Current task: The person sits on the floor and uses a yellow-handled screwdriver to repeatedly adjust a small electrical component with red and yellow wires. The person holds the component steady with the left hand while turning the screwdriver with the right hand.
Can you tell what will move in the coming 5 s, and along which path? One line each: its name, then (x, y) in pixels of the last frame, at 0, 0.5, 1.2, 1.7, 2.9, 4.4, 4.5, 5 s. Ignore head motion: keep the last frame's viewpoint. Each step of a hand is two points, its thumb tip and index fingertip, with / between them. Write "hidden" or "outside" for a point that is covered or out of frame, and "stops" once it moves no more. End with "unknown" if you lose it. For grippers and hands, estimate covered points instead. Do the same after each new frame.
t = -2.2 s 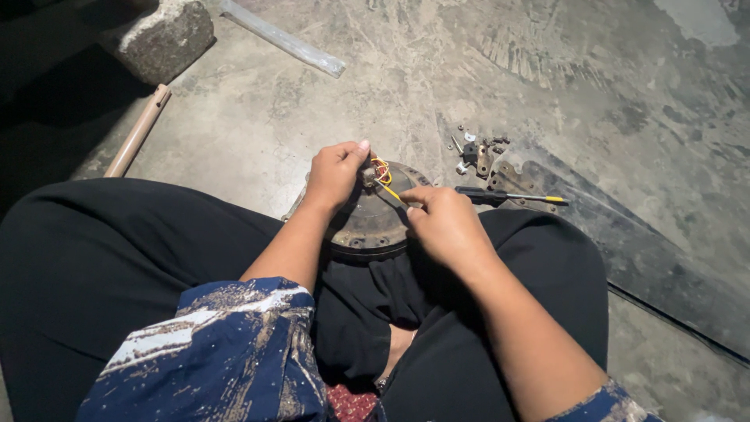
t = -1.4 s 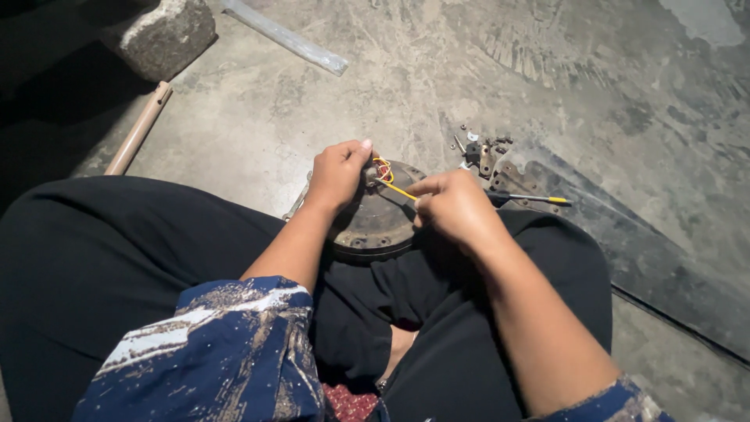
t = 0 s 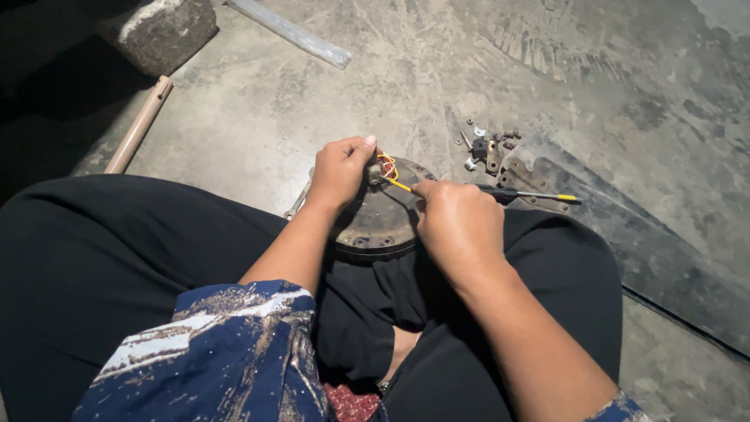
screwdriver with yellow shaft and green handle: (403, 186) (403, 195) (399, 188) (406, 195) (398, 187) (434, 177) (439, 181) (417, 194)
right hand: (421, 204)/(417, 190) (418, 208)/(413, 223) (430, 212)/(415, 192) (417, 212)/(413, 207) (422, 206)/(419, 209) (446, 189)/(446, 184) (457, 192)/(450, 180) (437, 203)/(433, 192)

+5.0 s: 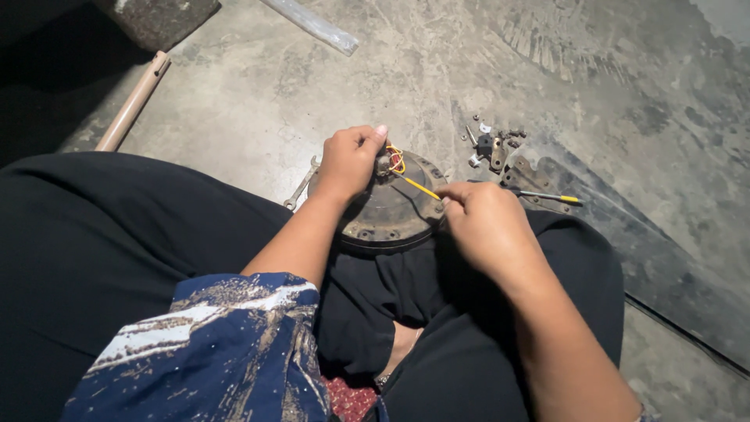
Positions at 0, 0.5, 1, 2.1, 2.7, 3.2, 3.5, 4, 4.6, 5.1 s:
screwdriver with yellow shaft and green handle: (427, 191) (421, 187) (415, 186) (403, 184) (406, 180) (410, 176) (406, 178) (416, 191) (409, 189) (423, 189)
right hand: (447, 201)/(442, 190) (438, 198)/(435, 189) (432, 194)/(428, 181) (421, 214)/(418, 193) (419, 204)/(422, 196) (436, 202)/(420, 186) (438, 207)/(414, 184) (425, 207)/(420, 217) (417, 206)/(424, 203) (441, 200)/(433, 205)

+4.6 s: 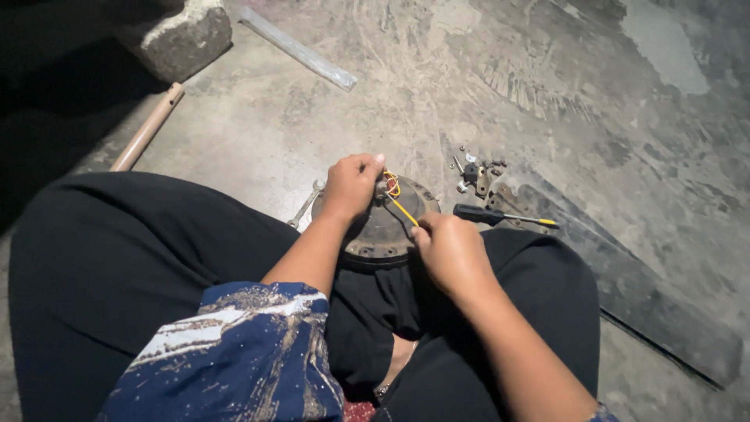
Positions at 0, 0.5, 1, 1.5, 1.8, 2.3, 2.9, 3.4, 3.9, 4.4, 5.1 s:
right hand: (414, 229)/(420, 226) (436, 224)/(428, 228) (431, 224)/(426, 232) (430, 221)/(424, 228) (433, 222)/(429, 230) (427, 217)/(423, 218) (431, 219)/(425, 220) (430, 218)/(425, 218) (428, 221)/(419, 220) (426, 233)/(423, 231) (415, 231)/(410, 216)

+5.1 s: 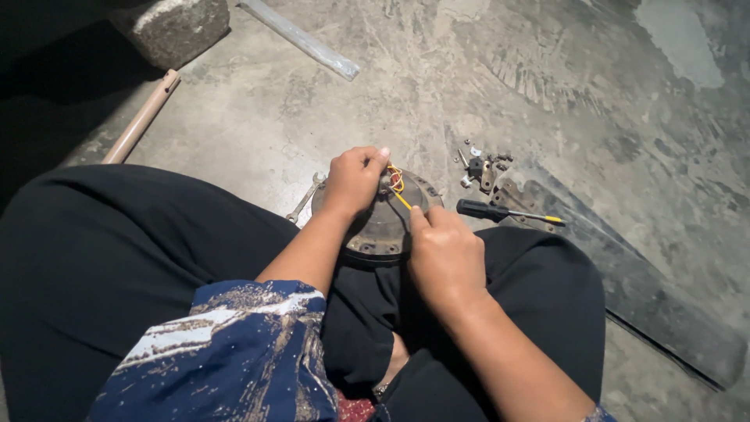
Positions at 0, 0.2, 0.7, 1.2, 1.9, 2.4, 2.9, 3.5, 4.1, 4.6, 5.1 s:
screwdriver with yellow shaft and green handle: (404, 203) (405, 202) (416, 200) (423, 207) (430, 203) (431, 213) (433, 208) (431, 205) (425, 209) stops
right hand: (420, 229)/(415, 213) (416, 227)/(414, 212) (444, 219)/(428, 200) (428, 217)/(428, 193) (443, 204)/(462, 182) (446, 212)/(451, 205) (451, 208)/(455, 204) (449, 207)/(454, 203) (444, 211)/(441, 212) (445, 210)/(443, 214) (438, 211)/(444, 220)

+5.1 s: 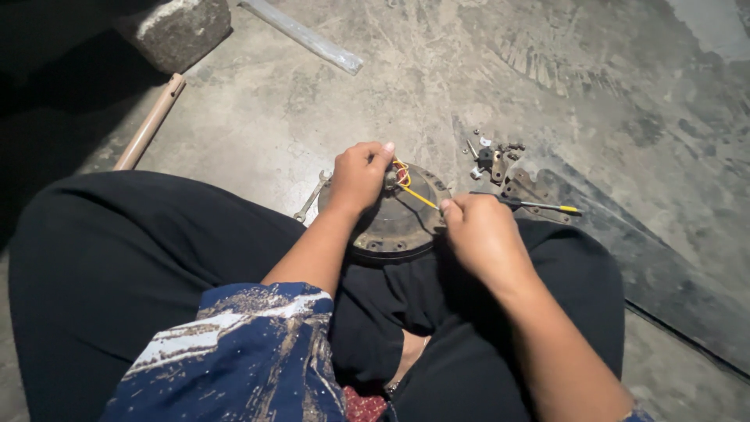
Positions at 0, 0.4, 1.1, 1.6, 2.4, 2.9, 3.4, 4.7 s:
right hand: (444, 202)/(451, 210) (442, 199)/(446, 194) (442, 212)/(445, 196) (443, 209)/(446, 204) (440, 207)/(445, 205) (434, 207)/(434, 211) (434, 220)/(432, 210) (438, 207)/(438, 194)

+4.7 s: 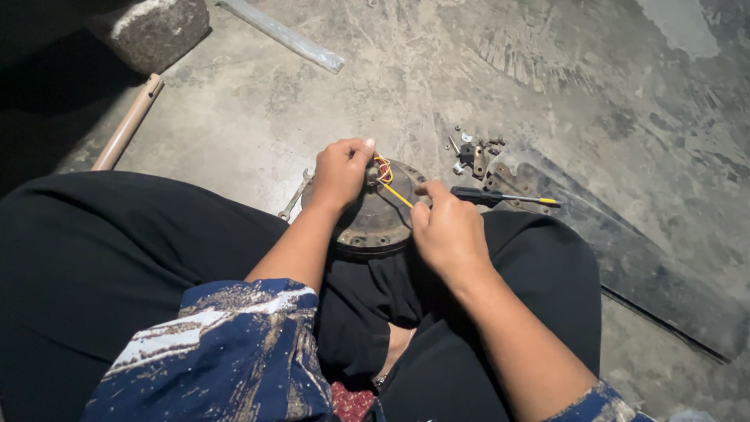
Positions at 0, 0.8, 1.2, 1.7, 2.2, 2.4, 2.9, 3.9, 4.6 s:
right hand: (419, 203)/(420, 191) (426, 209)/(420, 192) (432, 209)/(434, 196) (420, 205)/(425, 198) (418, 208)/(423, 198) (422, 207)/(416, 193) (422, 206)/(417, 198) (426, 202)/(428, 196) (417, 218)/(422, 206)

